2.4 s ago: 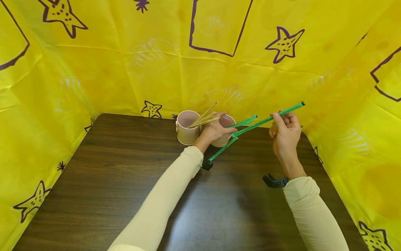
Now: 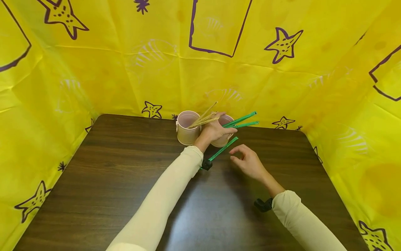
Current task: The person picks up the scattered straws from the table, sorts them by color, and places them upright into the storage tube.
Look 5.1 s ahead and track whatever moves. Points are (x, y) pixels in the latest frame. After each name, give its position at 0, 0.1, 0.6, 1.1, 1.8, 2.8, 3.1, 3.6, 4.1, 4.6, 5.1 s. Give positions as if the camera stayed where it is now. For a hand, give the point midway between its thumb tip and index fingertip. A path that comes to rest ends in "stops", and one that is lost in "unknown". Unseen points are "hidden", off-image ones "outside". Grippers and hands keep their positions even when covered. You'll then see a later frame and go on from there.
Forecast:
green wrapped straw: (220, 151) (220, 151) (220, 151) (220, 155) (233, 167) (257, 145) (268, 129) (273, 115) (258, 121) (253, 119) (237, 124)
right hand: (229, 156) (225, 156) (219, 159) (217, 161) (228, 170) (251, 140) (268, 125) (272, 113) (256, 119) stops

